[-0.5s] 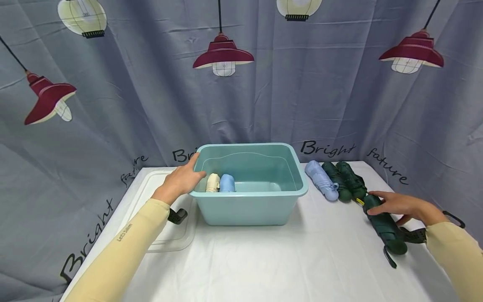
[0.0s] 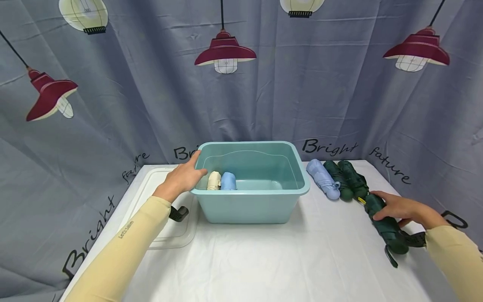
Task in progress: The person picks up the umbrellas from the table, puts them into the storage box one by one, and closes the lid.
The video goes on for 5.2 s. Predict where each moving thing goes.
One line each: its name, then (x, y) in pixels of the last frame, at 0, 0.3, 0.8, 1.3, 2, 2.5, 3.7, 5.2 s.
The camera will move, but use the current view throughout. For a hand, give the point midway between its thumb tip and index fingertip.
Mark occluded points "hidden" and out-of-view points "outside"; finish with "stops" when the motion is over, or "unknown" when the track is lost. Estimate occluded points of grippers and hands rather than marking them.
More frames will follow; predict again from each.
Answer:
dark green folded umbrella: (386, 223) (386, 223) (386, 223) (386, 223) (391, 216) (388, 208) (364, 187) (333, 173)
right hand: (380, 205) (380, 205) (379, 205) (381, 205) (384, 196) (378, 188) (354, 167) (325, 153)

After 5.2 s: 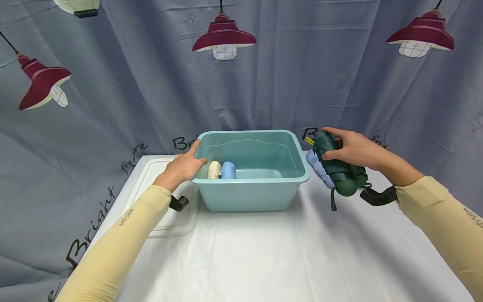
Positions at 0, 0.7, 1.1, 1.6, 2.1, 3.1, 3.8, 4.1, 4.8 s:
dark green folded umbrella: (334, 162) (307, 149) (292, 146) (282, 146) (271, 151) (252, 163) (249, 172) (247, 172) (243, 172)
right hand: (326, 142) (303, 130) (289, 128) (279, 129) (268, 135) (247, 156) (247, 170) (245, 172) (242, 166)

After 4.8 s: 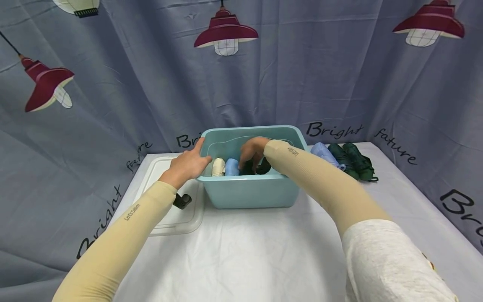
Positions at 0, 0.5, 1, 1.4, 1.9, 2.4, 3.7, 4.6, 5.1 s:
right hand: (246, 163) (243, 162) (248, 154) (268, 147) (295, 136) (319, 130) (354, 138) (363, 151) (363, 155)

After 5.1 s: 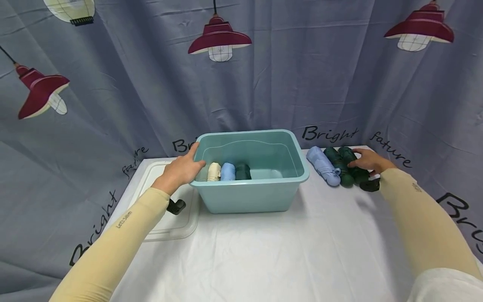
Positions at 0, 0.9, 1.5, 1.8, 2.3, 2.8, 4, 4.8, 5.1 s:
dark green folded umbrella: (354, 165) (355, 166) (359, 164) (361, 160) (361, 156) (355, 147) (320, 139) (293, 140) (282, 143)
right hand: (357, 158) (360, 158) (365, 153) (367, 151) (368, 145) (362, 138) (325, 126) (296, 129) (284, 132)

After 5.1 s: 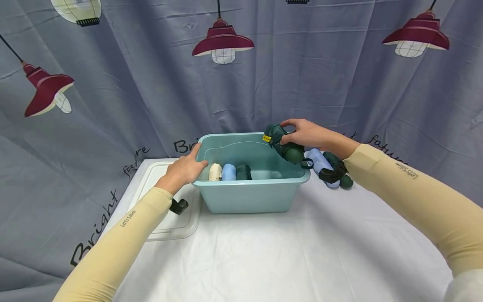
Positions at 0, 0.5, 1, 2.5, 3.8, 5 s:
dark green folded umbrella: (284, 144) (271, 152) (266, 158) (259, 172) stops
right hand: (286, 133) (271, 144) (267, 158) (259, 174) (258, 164) (284, 138)

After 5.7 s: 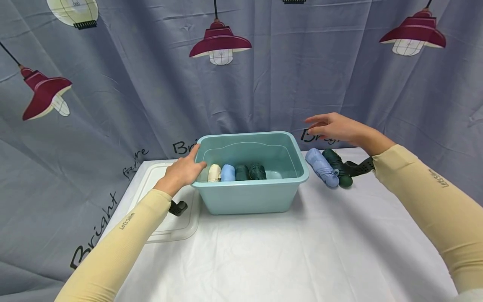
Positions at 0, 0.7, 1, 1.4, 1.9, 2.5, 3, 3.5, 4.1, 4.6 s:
right hand: (311, 127) (329, 131) (333, 136) (336, 142) (340, 148) (343, 156) (340, 159) (340, 160) (343, 160) (349, 155)

